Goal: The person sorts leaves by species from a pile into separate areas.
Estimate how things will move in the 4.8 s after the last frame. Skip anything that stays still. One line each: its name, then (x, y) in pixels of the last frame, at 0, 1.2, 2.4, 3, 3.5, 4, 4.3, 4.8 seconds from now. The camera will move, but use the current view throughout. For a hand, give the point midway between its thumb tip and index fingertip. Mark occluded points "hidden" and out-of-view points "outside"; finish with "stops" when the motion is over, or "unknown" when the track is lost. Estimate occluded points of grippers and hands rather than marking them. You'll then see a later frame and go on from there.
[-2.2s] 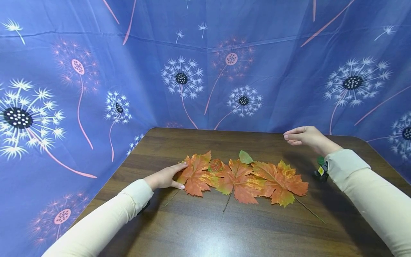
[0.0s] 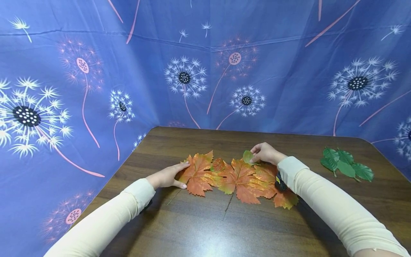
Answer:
small light green leaf: (248, 157) (252, 147) (287, 143) (300, 140) (301, 143) (298, 145) stops
right hand: (255, 159) (261, 146) (296, 143) (310, 140) (312, 145) (310, 147) (309, 147) (312, 142)

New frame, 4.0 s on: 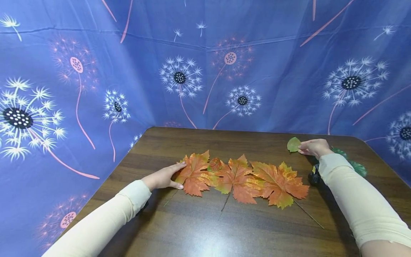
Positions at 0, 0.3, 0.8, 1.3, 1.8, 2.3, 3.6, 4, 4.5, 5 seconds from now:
small orange oval leaf: (215, 164) (215, 164) (215, 164) (215, 164) (215, 164) (215, 164) (215, 164) (215, 165) (217, 164) (225, 157)
right hand: (305, 146) (304, 146) (307, 141) (300, 135) (285, 134) (266, 136) (220, 157) (221, 163) (225, 160) (234, 154)

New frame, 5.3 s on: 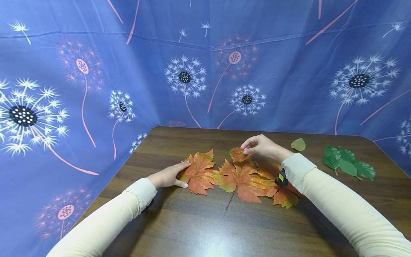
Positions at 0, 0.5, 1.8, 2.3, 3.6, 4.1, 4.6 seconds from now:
small orange oval leaf: (239, 154) (259, 146) (280, 139) (282, 142) stops
right hand: (247, 151) (268, 143) (288, 138) (292, 140) (289, 148) (292, 165) (295, 179)

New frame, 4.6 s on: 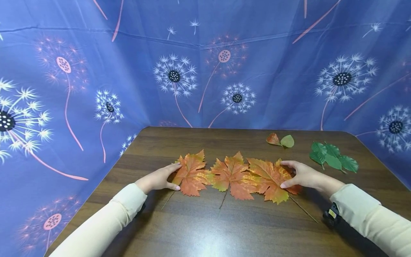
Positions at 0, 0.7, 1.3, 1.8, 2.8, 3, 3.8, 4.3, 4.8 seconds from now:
large orange maple leaf: (274, 179) (273, 180) (272, 174) (277, 152) (247, 135) (244, 135) (238, 142) (236, 143) (233, 144)
right hand: (285, 175) (286, 180) (288, 178) (293, 157) (259, 138) (255, 138) (258, 140) (258, 140) (254, 142)

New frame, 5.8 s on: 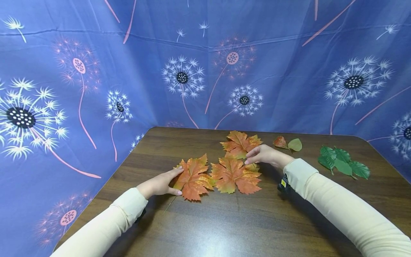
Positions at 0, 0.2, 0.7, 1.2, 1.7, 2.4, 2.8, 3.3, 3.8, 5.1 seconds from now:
large orange maple leaf: (236, 175) (236, 175) (234, 175) (230, 175) (229, 164) (232, 148) (233, 140) (228, 142) (226, 142) (227, 146)
right hand: (250, 160) (247, 165) (244, 174) (242, 176) (242, 169) (243, 152) (241, 142) (233, 141) (235, 143) (247, 144)

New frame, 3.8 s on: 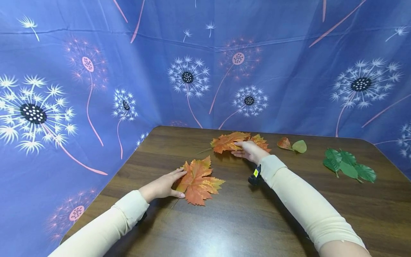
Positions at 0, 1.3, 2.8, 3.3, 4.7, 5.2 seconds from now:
large orange maple leaf: (199, 182) (199, 183) (197, 178) (198, 170) (207, 141) (207, 138)
left hand: (189, 186) (188, 184) (181, 190) (184, 181) (195, 155) (197, 151)
right hand: (239, 144) (251, 144) (249, 150) stops

